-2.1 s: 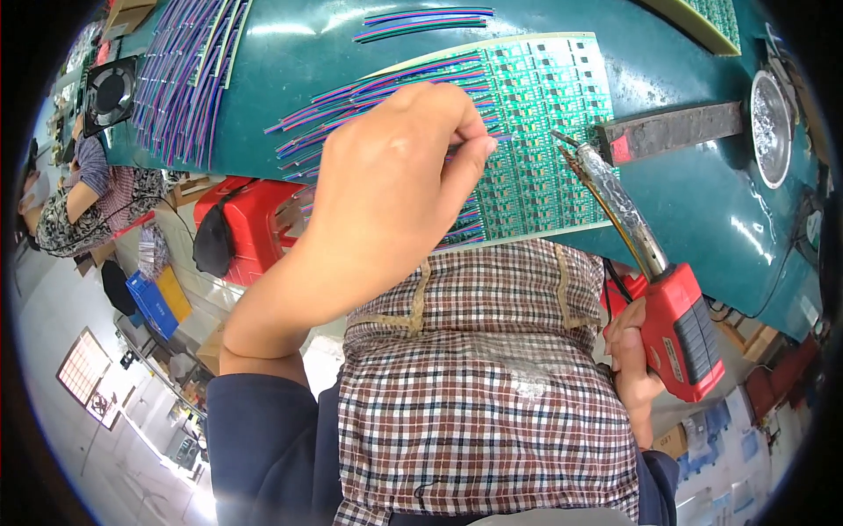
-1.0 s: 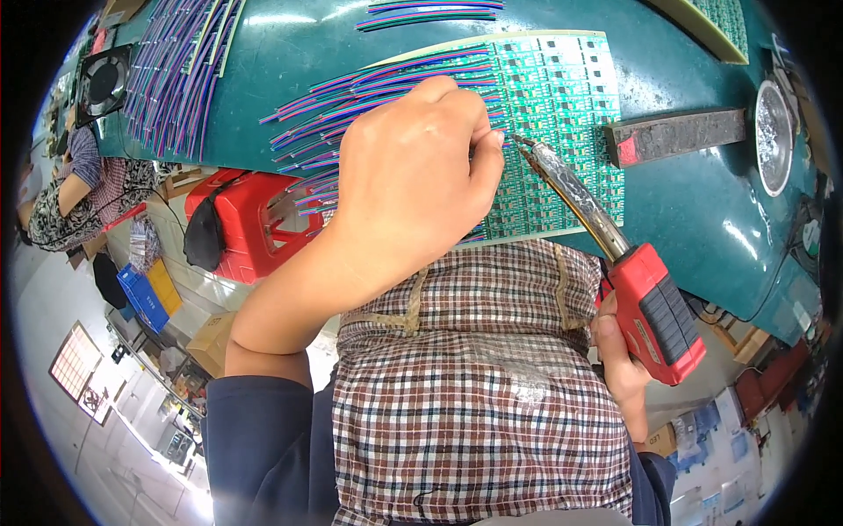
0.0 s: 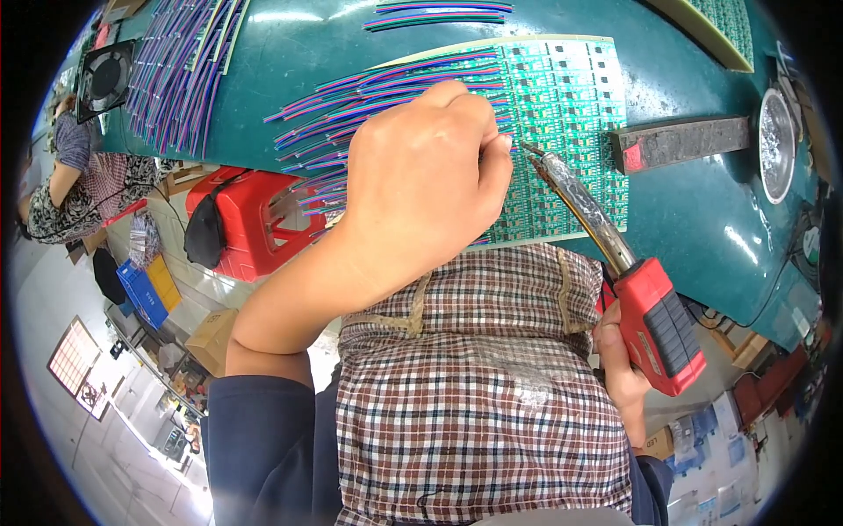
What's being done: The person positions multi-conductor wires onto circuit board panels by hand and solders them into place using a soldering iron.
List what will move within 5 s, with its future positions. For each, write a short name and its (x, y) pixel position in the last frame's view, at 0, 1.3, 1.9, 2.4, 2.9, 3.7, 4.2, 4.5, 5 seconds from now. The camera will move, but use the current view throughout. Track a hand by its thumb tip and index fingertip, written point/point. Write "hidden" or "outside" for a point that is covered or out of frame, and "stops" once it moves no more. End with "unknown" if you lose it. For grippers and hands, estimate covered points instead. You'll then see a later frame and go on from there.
red soldering gun: (632, 276) (630, 277) (634, 285) (632, 285) (655, 288) (652, 285) (653, 294) (633, 287) (627, 279)
multicolored ribbon wire: (507, 135) (509, 136) (510, 137) (511, 138) (509, 139) (434, 161) hidden hidden hidden
multicolored ribbon wire: (437, 20) (437, 20) (437, 20) (437, 20) (437, 20) (476, 15) (520, 152) (510, 149) (509, 148)
left hand: (497, 136)/(468, 149) (498, 139)/(472, 148) (496, 147)/(473, 149) (498, 146)/(473, 150) (499, 144)/(473, 151) (452, 12)/(442, 4) (498, 142)/(479, 131) (492, 151)/(467, 157) (496, 147)/(471, 157)
right hand: (601, 324)/(605, 318) (600, 324)/(606, 322) (600, 332)/(606, 323) (603, 332)/(605, 331) (608, 333)/(611, 336) (607, 329)/(610, 331) (607, 340)/(612, 341) (600, 337)/(601, 324) (600, 332)/(600, 328)

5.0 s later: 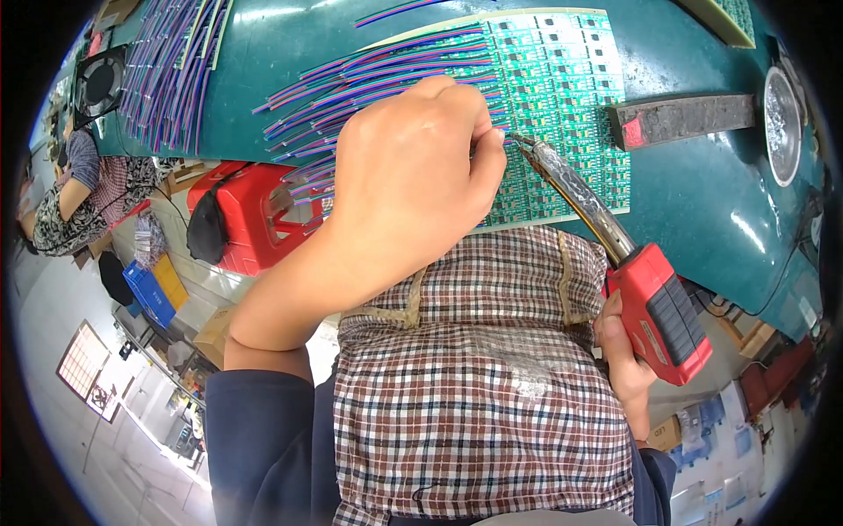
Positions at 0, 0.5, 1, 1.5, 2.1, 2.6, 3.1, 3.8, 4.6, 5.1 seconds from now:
red soldering gun: (631, 264) (639, 271) (643, 272) (634, 269) (639, 277) (638, 276) (638, 279) (642, 280) (654, 272) (656, 267)
multicolored ribbon wire: (501, 130) (502, 129) (502, 130) (502, 129) (503, 129) (503, 130) (505, 130) (504, 129) (504, 130) (490, 148)
left hand: (489, 130)/(464, 141) (489, 130)/(464, 141) (489, 132)/(464, 143) (491, 132)/(466, 143) (490, 131)/(463, 139) (490, 134)/(466, 143) (493, 134)/(470, 141) (494, 134)/(469, 143) (491, 133)/(469, 143) (481, 85)/(454, 87)

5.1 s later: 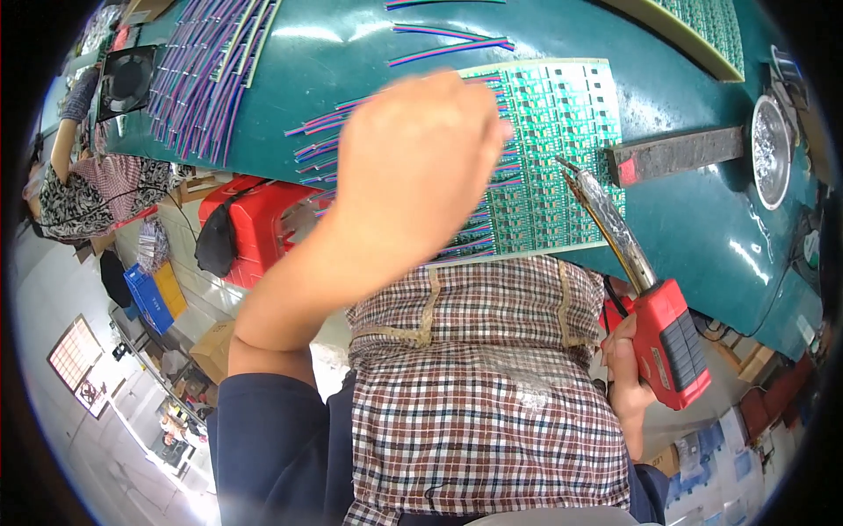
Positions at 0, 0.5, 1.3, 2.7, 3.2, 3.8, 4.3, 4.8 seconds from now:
red soldering gun: (651, 293) (645, 280) (641, 289) (632, 299) (626, 298) (633, 301) (631, 301) (637, 303)
multicolored ribbon wire: (449, 49) hidden hidden (510, 175) stops
left hand: (494, 125)/(470, 126) (472, 47)/(455, 38) (510, 199)/(490, 196) (499, 185)/(481, 188) (501, 183)/(483, 189) (502, 175)/(482, 186) stops
right hand: (612, 339)/(613, 338) (613, 330)/(618, 321) (607, 333)/(610, 326) (598, 346)/(602, 340) (602, 346)/(603, 343) (603, 350)/(606, 342) stops

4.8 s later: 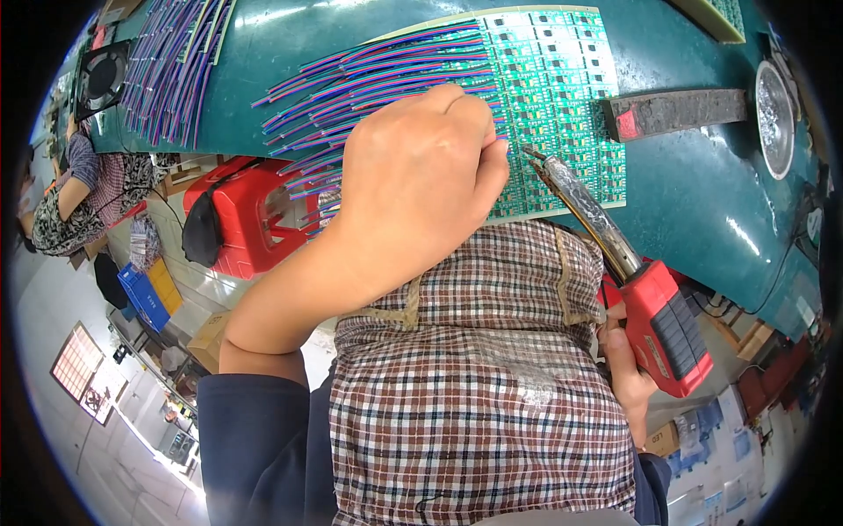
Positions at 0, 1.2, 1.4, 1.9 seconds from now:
multicolored ribbon wire: (503, 139) (501, 140) (502, 142) (422, 165)
left hand: (493, 140)/(469, 151) (493, 143)/(467, 150) (491, 145)/(468, 153) outside

